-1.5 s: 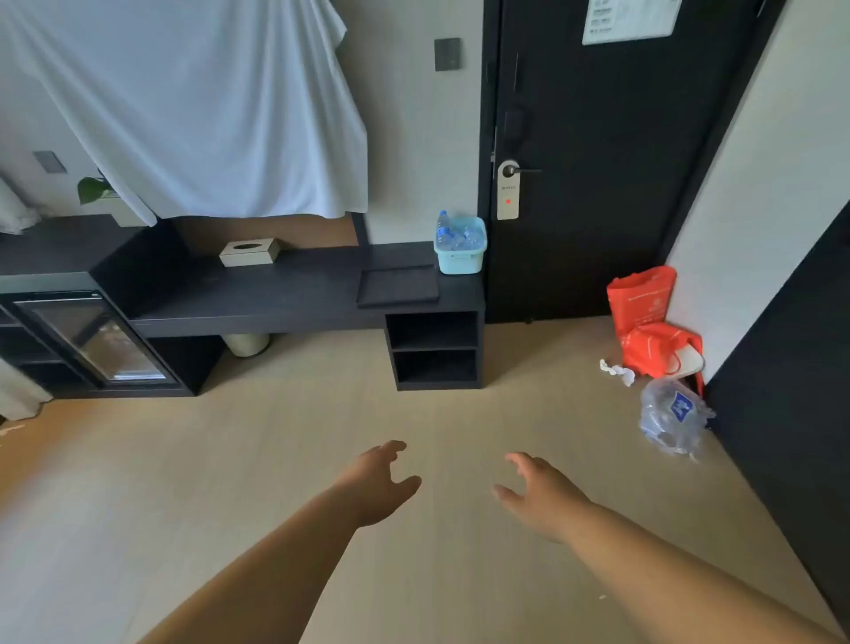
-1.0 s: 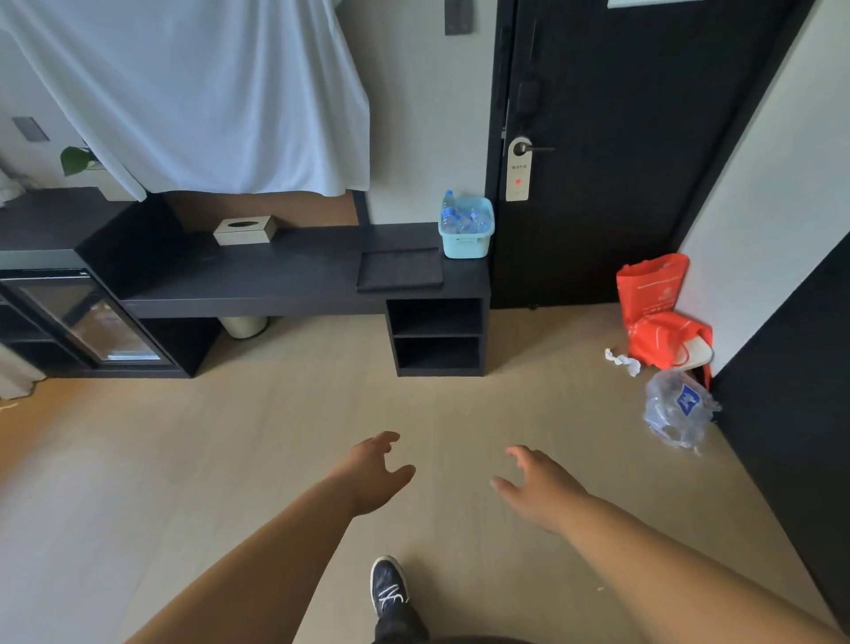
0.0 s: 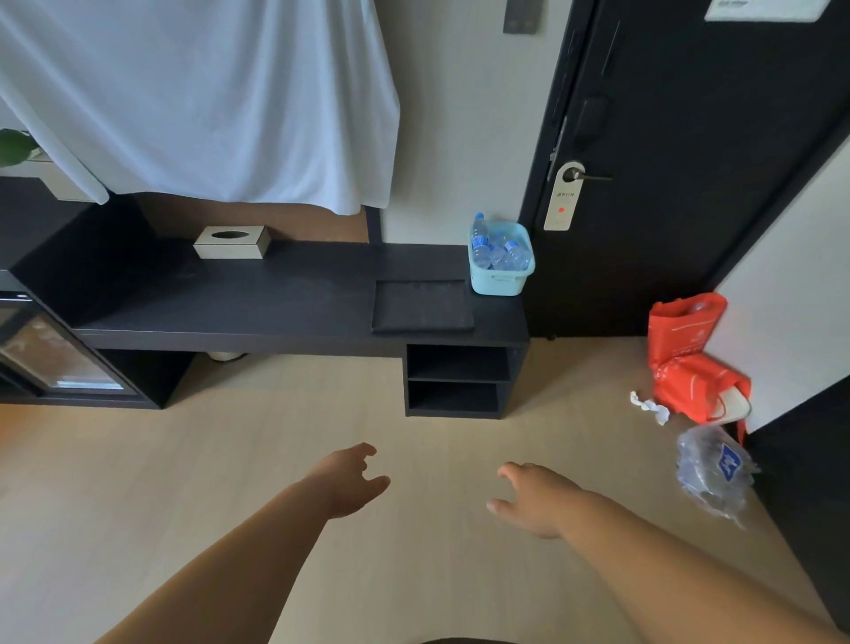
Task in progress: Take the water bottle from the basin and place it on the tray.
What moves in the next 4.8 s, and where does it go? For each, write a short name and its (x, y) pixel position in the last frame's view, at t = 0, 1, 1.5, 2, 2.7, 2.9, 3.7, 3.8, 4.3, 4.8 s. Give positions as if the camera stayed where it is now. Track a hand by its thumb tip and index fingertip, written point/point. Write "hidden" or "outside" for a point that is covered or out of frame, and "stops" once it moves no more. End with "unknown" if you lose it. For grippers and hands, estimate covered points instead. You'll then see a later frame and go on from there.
left hand: (388, 477)/(374, 449) (470, 350)/(453, 344) (477, 321)/(461, 317) (445, 275)/(433, 276) (444, 250)/(435, 253) (457, 246)/(446, 250) (488, 227)/(474, 229) (487, 229)/(471, 231) stops
right hand: (489, 498)/(501, 468) (555, 348)/(560, 346) (553, 328)/(559, 328) (515, 283)/(524, 287) (497, 256)/(505, 263) (507, 249)/(513, 257) (507, 235)/(513, 234) (504, 237)/(511, 235) stops

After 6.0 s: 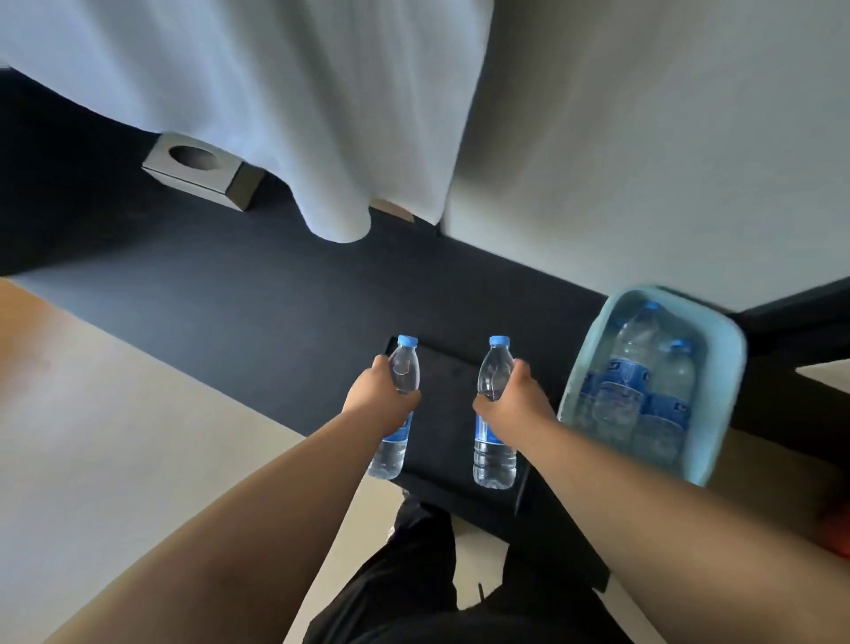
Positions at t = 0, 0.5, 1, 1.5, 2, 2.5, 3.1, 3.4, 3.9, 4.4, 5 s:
clear water bottle with blue cap and label: (397, 405) (388, 394) (396, 393) (386, 390) stops
clear water bottle with blue cap and label: (495, 414) (447, 418) (426, 411) (412, 407) (415, 399) stops
clear water bottle with blue cap and label: (667, 405) (667, 405) (667, 405) (667, 405) (667, 405) (667, 405) (667, 405) (670, 394) (663, 386) stops
left hand: (413, 391)/(392, 379) (401, 382)/(380, 369) (410, 384)/(385, 366) (385, 402)/(370, 377) (432, 403)/(427, 379) (561, 402)/(542, 388) (633, 390)/(616, 374) (631, 386)/(604, 367) (642, 383)/(596, 359) (636, 383)/(593, 359) (636, 387)/(592, 363)
right hand: (479, 396)/(508, 372) (431, 403)/(462, 387) (413, 394)/(448, 383) (419, 412)/(445, 392) (505, 421)/(516, 394) (647, 441)/(653, 418) (667, 408)/(688, 398) (658, 407)/(683, 394) (636, 391)/(694, 384) (642, 389)/(682, 385) (633, 383)/(671, 382)

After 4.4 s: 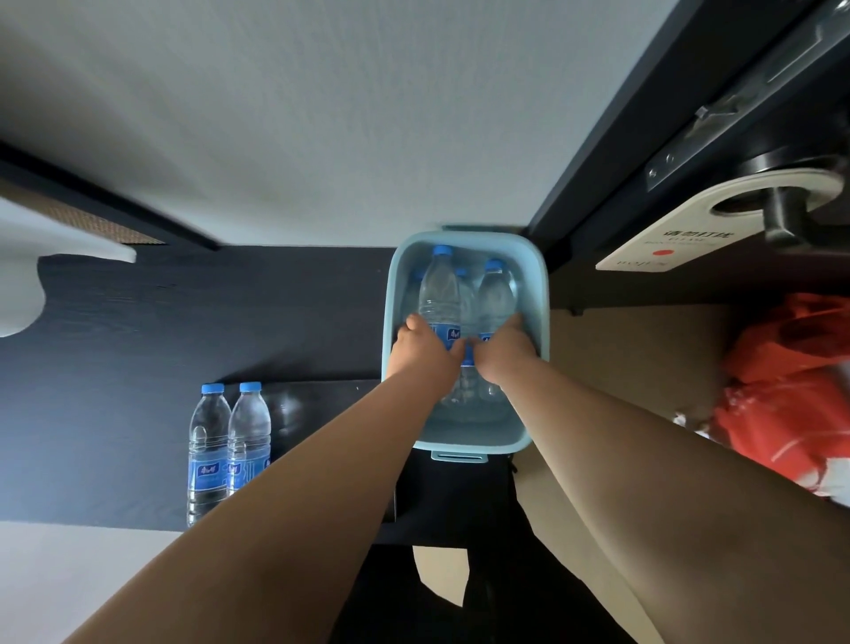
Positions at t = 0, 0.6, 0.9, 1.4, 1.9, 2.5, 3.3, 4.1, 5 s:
clear water bottle with blue cap and label: (441, 323) (443, 327) (444, 328) (432, 338) (323, 385) (288, 456) (298, 448) (290, 444) (290, 444)
clear water bottle with blue cap and label: (494, 327) (492, 326) (489, 330) (485, 344) (375, 392) (330, 454) (341, 447) (330, 424) (330, 424)
left hand: (460, 338)/(415, 328) (461, 343)/(415, 332) (457, 342)/(413, 336) (448, 359)/(416, 355) (337, 403)/(308, 403) (293, 471)/(271, 466) (295, 474)/(277, 458) (288, 433)/(286, 422) (444, 386)/(438, 364)
right hand: (472, 340)/(515, 317) (459, 339)/(502, 319) (461, 341)/(497, 325) (449, 348)/(493, 331) (333, 394)/(383, 375) (287, 455)/(341, 433) (319, 450)/(359, 433) (301, 433)/(337, 416) (470, 370)/(496, 357)

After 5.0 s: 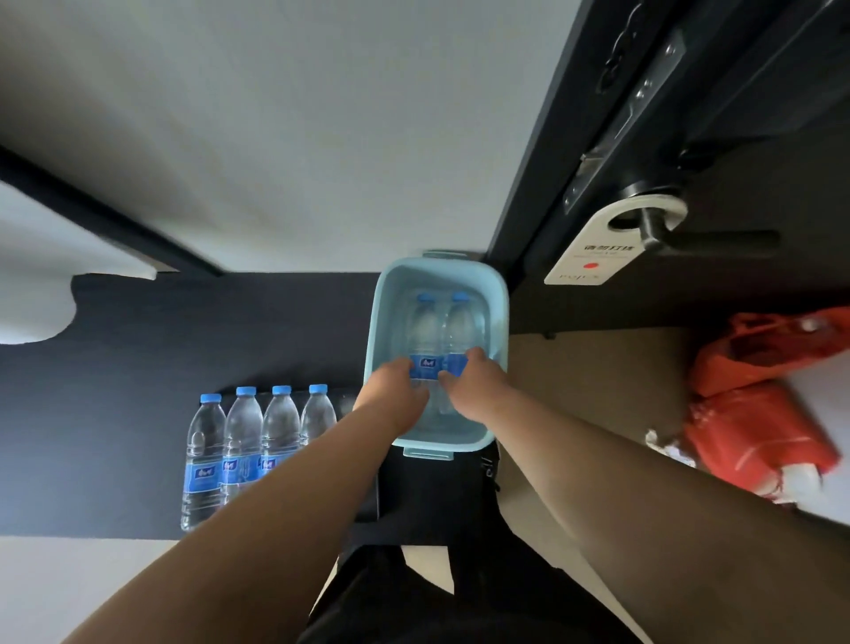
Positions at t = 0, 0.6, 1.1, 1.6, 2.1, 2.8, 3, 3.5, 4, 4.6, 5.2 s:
clear water bottle with blue cap and label: (425, 356) (422, 353) (419, 353) (413, 356) (345, 371) (210, 477) (213, 476) (225, 461) (200, 462) stops
clear water bottle with blue cap and label: (458, 352) (456, 350) (452, 351) (450, 357) (388, 374) (294, 470) (312, 471) (322, 458) (317, 458) (300, 465) (285, 470)
left hand: (420, 385)/(415, 368) (427, 370)/(414, 372) (437, 361)/(411, 367) (431, 369)/(406, 374) (362, 386)/(334, 384) (226, 488)/(206, 484) (230, 486)/(207, 483) (243, 472)/(216, 472) (223, 469)/(199, 469) (224, 471)/(193, 457) (210, 484)/(200, 473)
right hand: (442, 369)/(465, 360) (444, 359)/(467, 355) (434, 358)/(463, 358) (433, 363)/(462, 359) (371, 376)/(407, 364) (293, 462)/(341, 446) (315, 466)/(358, 455) (333, 456)/(375, 444) (333, 451)/(382, 437) (341, 456)/(373, 448) (336, 472)/(379, 449)

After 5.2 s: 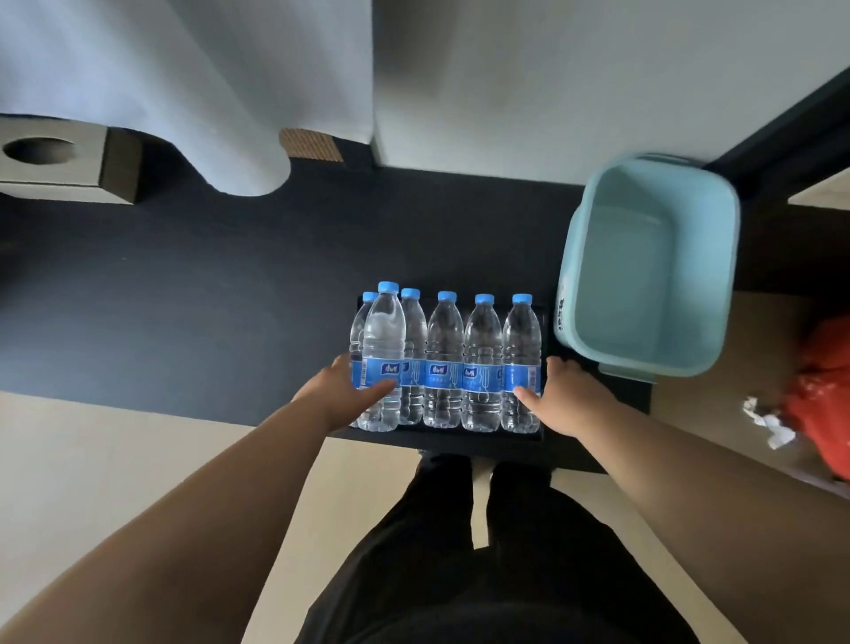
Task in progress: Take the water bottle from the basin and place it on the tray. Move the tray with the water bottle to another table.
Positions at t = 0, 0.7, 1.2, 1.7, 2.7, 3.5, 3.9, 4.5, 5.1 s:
clear water bottle with blue cap and label: (359, 359) (359, 359) (359, 359) (359, 359) (306, 368) (300, 465) (228, 541) outside outside
clear water bottle with blue cap and label: (412, 359) (412, 359) (412, 359) (412, 359) (391, 361) (410, 428) (342, 492) (76, 628) outside
clear water bottle with blue cap and label: (444, 363) (444, 363) (444, 363) (444, 363) (439, 361) (475, 416) (404, 471) (105, 613) outside
clear water bottle with blue cap and label: (482, 365) (482, 365) (482, 365) (482, 365) (495, 363) (551, 401) (476, 447) (143, 590) outside
clear water bottle with blue cap and label: (382, 360) (382, 360) (382, 360) (382, 360) (344, 358) (350, 453) (283, 525) outside outside
clear water bottle with blue cap and label: (521, 365) (521, 365) (521, 365) (521, 365) (552, 367) (642, 397) (566, 443) (174, 602) outside
black rectangular tray: (445, 367) (445, 367) (452, 366) (458, 371) (436, 370) (473, 432) (407, 486) (120, 622) outside
left hand: (393, 380)/(365, 372) (374, 351)/(360, 384) (383, 348)/(368, 365) (386, 346)/(375, 362) (315, 354)/(337, 373) (329, 503)/(345, 482) (239, 588)/(258, 562) outside outside
right hand: (515, 385)/(550, 370) (509, 364)/(547, 365) (517, 344)/(528, 371) (518, 347)/(559, 364) (521, 337)/(572, 336) (569, 371)/(616, 309) (487, 438)/(527, 341) (153, 578)/(236, 429) outside

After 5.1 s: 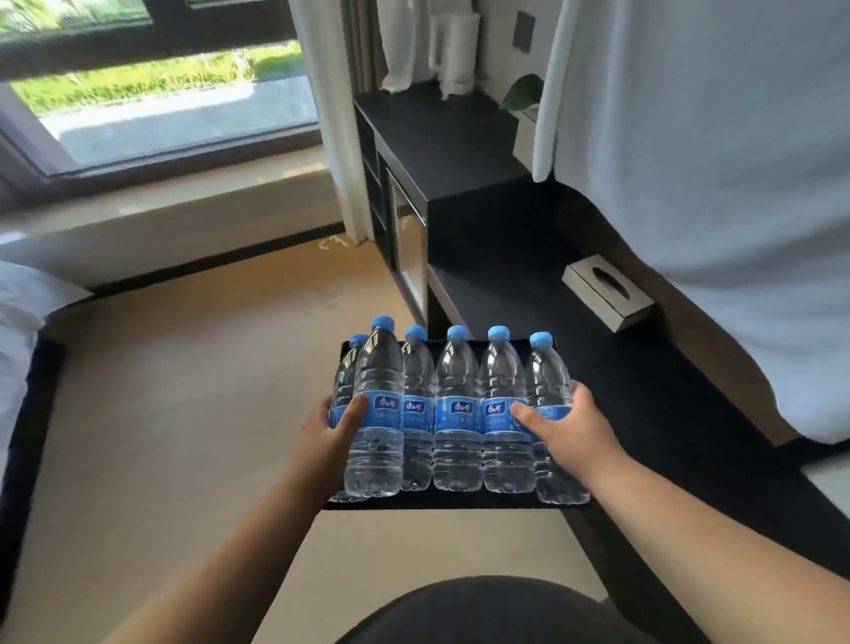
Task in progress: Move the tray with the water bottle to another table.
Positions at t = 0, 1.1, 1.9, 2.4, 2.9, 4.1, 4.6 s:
clear water bottle with blue cap and label: (343, 405) (279, 307) (265, 253) (209, 213) (196, 197) (292, 122) (342, 101)
clear water bottle with blue cap and label: (416, 410) (340, 278) (318, 228) (255, 191) (238, 177) (326, 111) (367, 97)
clear water bottle with blue cap and label: (457, 410) (370, 259) (343, 210) (276, 175) (257, 161) (343, 101) (381, 90)
clear water bottle with blue cap and label: (505, 412) (402, 241) (371, 196) (299, 161) (278, 149) (361, 94) (396, 89)
clear water bottle with blue cap and label: (377, 409) (309, 296) (291, 244) (232, 206) (217, 189) (308, 120) (354, 102)
clear water bottle with blue cap and label: (552, 418) (431, 224) (396, 180) (319, 146) (296, 136) (376, 84) (409, 85)
black rectangular tray: (453, 424) (372, 266) (345, 217) (276, 181) (256, 168) (342, 105) (379, 95)
left hand: (366, 398)/(360, 399) (299, 253)/(295, 287) (278, 196)/(281, 234) (208, 156)/(214, 189) (192, 141)/(201, 173) (299, 78)/(296, 103) (347, 65)/(346, 88)
right hand: (515, 404)/(560, 382) (405, 239)/(424, 225) (375, 190)/(397, 187) (307, 160)/(336, 155) (288, 149)/(315, 150) (370, 90)/(389, 101) (409, 87)/(427, 99)

